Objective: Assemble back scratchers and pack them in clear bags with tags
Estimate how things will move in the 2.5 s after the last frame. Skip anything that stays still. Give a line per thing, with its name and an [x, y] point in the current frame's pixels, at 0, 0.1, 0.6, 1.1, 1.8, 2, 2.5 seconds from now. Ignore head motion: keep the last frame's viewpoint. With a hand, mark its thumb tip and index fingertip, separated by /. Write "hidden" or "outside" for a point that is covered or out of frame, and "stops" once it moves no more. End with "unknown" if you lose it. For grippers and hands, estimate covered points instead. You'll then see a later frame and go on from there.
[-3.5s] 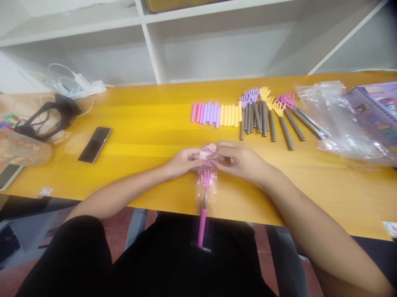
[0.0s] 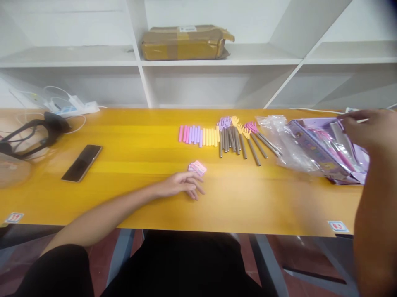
pink handle grip: [181, 134] [181, 134] [181, 134] [181, 134] [178, 130] [172, 132] [179, 160]
metal back scratcher with pink claw: [265, 140] [265, 140] [265, 140] [276, 138] [296, 126] [311, 122] hidden
left hand: [198, 186]/[203, 183] [199, 187]/[202, 186] [197, 184]/[198, 187] [187, 160]/[186, 163] [177, 135]/[176, 131] [172, 133]/[171, 136] [177, 163]/[179, 162]

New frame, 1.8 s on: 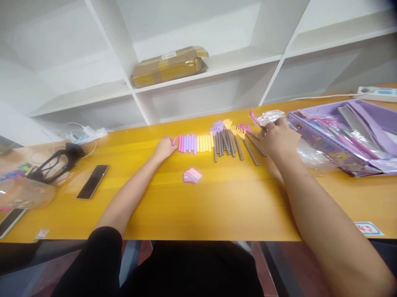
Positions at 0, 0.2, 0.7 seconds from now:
pink handle grip: [174, 142] [168, 144] [171, 171]
metal back scratcher with pink claw: [262, 127] [265, 123] [237, 131]
left hand: [174, 146]/[173, 142] [169, 146]/[169, 148] [171, 173]/[174, 172]
right hand: [263, 129]/[265, 130] [263, 126]/[266, 126] [229, 127]/[238, 133]

